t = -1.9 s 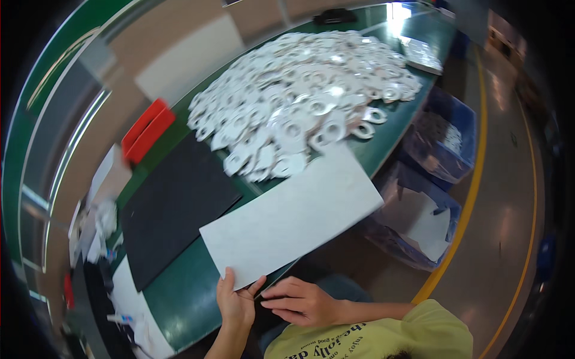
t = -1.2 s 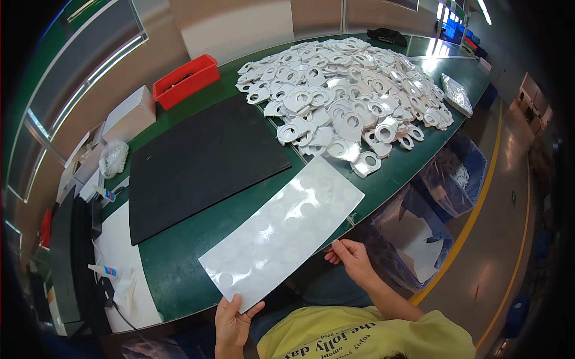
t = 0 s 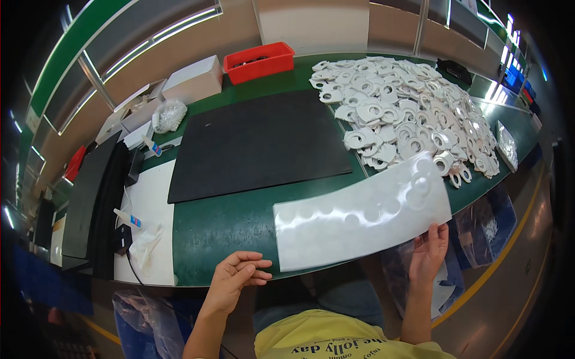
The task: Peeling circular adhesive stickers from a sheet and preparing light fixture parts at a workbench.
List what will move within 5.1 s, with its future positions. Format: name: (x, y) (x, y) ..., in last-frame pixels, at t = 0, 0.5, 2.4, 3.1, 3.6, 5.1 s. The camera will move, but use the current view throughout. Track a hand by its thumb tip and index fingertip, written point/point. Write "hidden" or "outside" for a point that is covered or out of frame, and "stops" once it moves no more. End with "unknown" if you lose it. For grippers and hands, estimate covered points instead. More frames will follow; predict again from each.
white adhesive sticker sheet: (364, 220) (349, 269) (316, 243) (309, 242) (294, 232) (279, 219)
bunch of translucent sticker rings: hidden hidden (316, 239) (313, 240) (301, 216) (295, 211)
left hand: (252, 264)/(258, 254) (249, 199)/(316, 204) (270, 215)/(277, 221) (282, 201)/(282, 206) (269, 179)/(272, 174) (238, 263)/(253, 230)
right hand: (434, 224)/(435, 220) (438, 273)/(434, 267) (364, 228)/(368, 211) (338, 210)/(339, 209) (327, 202)/(328, 202) (266, 254)/(262, 246)

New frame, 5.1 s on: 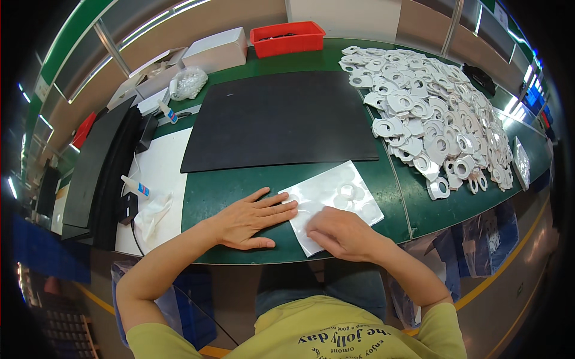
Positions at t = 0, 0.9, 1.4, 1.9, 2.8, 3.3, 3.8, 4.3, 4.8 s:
white adhesive sticker sheet: (331, 202) (318, 210) (306, 188) (324, 195) (296, 242) (331, 211) (330, 206) (410, 240) (466, 211)
half sheet of 3M adhesive: hidden hidden hidden hidden hidden hidden hidden (258, 218) (205, 252)
bunch of translucent sticker rings: (349, 195) (335, 202) (321, 184) hidden hidden hidden hidden hidden hidden
left hand: (276, 248)/(295, 211) (284, 280)/(294, 245) (293, 275)/(290, 253) (294, 269)/(297, 249) (253, 239)/(237, 204) (313, 188)/(314, 168) (310, 187)/(313, 169) (292, 196)/(297, 172) (209, 295)/(214, 273)
right hand: (313, 240)/(309, 231) (320, 252)/(313, 237) (268, 247)/(272, 215) (257, 204)/(263, 178) (333, 196)/(328, 197) (388, 179)/(378, 176) (393, 193)/(387, 191) (453, 237)/(449, 230) (482, 265)/(526, 251)

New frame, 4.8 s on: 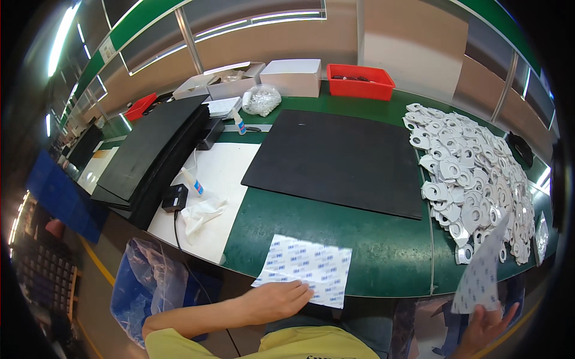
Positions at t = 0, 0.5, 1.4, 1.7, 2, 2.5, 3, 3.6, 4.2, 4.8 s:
white adhesive sticker sheet: (481, 269) (343, 220) (338, 171) (339, 174) (342, 176) (348, 198) (383, 237) (386, 271) (385, 270) (372, 265)
half sheet of 3M adhesive: (305, 269) (214, 79) (225, 88) (223, 109) stops
small glue bottle with blue label: (239, 123) (239, 123) (239, 123) (239, 123) (240, 121) (230, 126) (246, 140) stops
bunch of translucent sticker rings: hidden hidden hidden hidden hidden hidden (395, 243) (392, 281) (392, 287) (381, 282)
left hand: (298, 304)/(309, 287) (199, 86)/(202, 89) (227, 85)/(222, 92) (241, 82)/(222, 87) (249, 99)/(242, 98) (230, 113)/(229, 108) (337, 220)/(333, 221) (366, 301)/(374, 302) (364, 303)/(369, 307) (364, 298)/(373, 300)
right hand: (484, 305)/(515, 299) (378, 249)/(373, 246) (362, 182)/(360, 179) (364, 187)/(360, 181) (369, 192)/(364, 186) (377, 224)/(374, 218) (401, 269)/(401, 261) (385, 309)/(390, 302) (378, 306)/(381, 303) (382, 296)/(385, 293)

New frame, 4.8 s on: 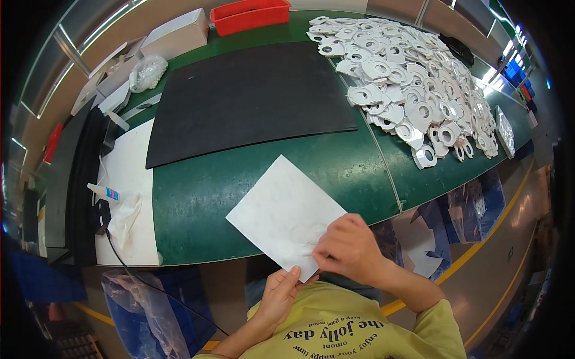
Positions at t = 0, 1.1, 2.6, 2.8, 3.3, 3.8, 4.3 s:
white adhesive sticker sheet: (287, 215) (298, 229) (283, 234) (274, 229) (274, 227) (269, 232) (276, 229)
bunch of translucent sticker rings: (310, 238) (354, 185) (313, 235) (304, 236) (303, 230) (294, 240) (346, 157)
left hand: (294, 266)/(312, 262) (293, 275)/(309, 273) (285, 268)/(292, 258) (255, 259)/(269, 249) (276, 268)/(283, 252) (281, 262)/(283, 244) (274, 259)/(280, 242)
right hand: (320, 257)/(322, 254) (374, 173)/(371, 175) (324, 246)/(318, 230) (319, 246)/(312, 226) (320, 242)/(320, 234) (316, 252)/(310, 245) (346, 168)/(348, 169)

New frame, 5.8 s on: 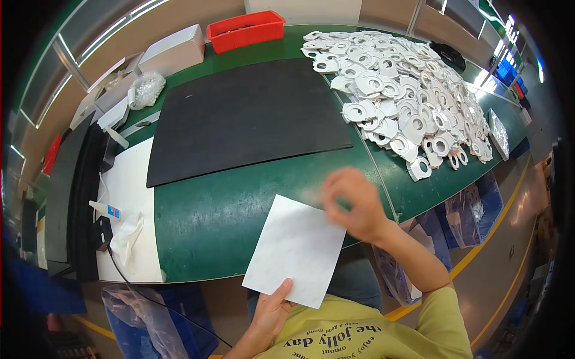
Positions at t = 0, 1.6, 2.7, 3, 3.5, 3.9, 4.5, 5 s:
white adhesive sticker sheet: (296, 250) (267, 240) (267, 240) (267, 240) (267, 240) (267, 240) (282, 256) (286, 243)
bunch of translucent sticker rings: (314, 196) (373, 272) (411, 273) (418, 277) (458, 247) hidden hidden hidden
left hand: (287, 280)/(286, 265) (370, 265)/(370, 261) (402, 272)/(401, 270) (410, 280)/(409, 277) (405, 271)/(408, 271) (330, 279)/(335, 268) (245, 295)/(262, 286) (286, 281)/(289, 268)
right hand: (327, 197)/(333, 194) (389, 290)/(385, 283) (421, 277)/(416, 267) (424, 276)/(420, 271) (463, 247)/(458, 250) (458, 236)/(463, 232) (318, 269)/(317, 263) (308, 279)/(306, 269)

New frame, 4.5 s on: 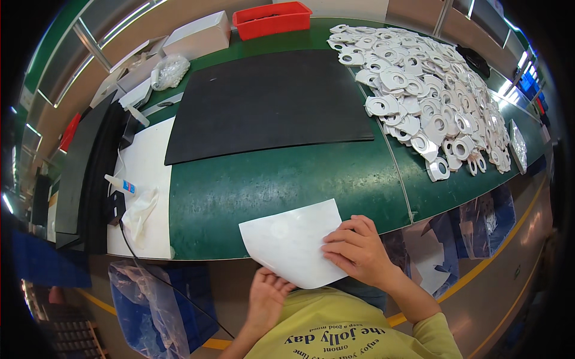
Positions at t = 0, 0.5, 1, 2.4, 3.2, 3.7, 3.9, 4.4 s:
white adhesive sticker sheet: (295, 244) (300, 231) (298, 239) (184, 236) (289, 209) (289, 212) (281, 211) (296, 180)
translucent round sticker: hidden hidden hidden (424, 226) (392, 178) stops
translucent round sticker: hidden hidden hidden (385, 154) (365, 144) (359, 144) (362, 146) (366, 146)
left hand: (254, 277)/(271, 269) (297, 266)/(301, 253) (305, 277)/(306, 265) (198, 275)/(178, 245) (289, 250)/(282, 220) (253, 240)/(254, 218) (246, 240)/(236, 229) (247, 178)/(230, 155)
right hand: (330, 256)/(330, 249) (319, 265)/(318, 255) (329, 265)/(328, 263) (427, 210)/(394, 161) (393, 166)/(376, 148) (388, 165)/(373, 148) (390, 167)/(375, 150) (392, 168)/(376, 150)

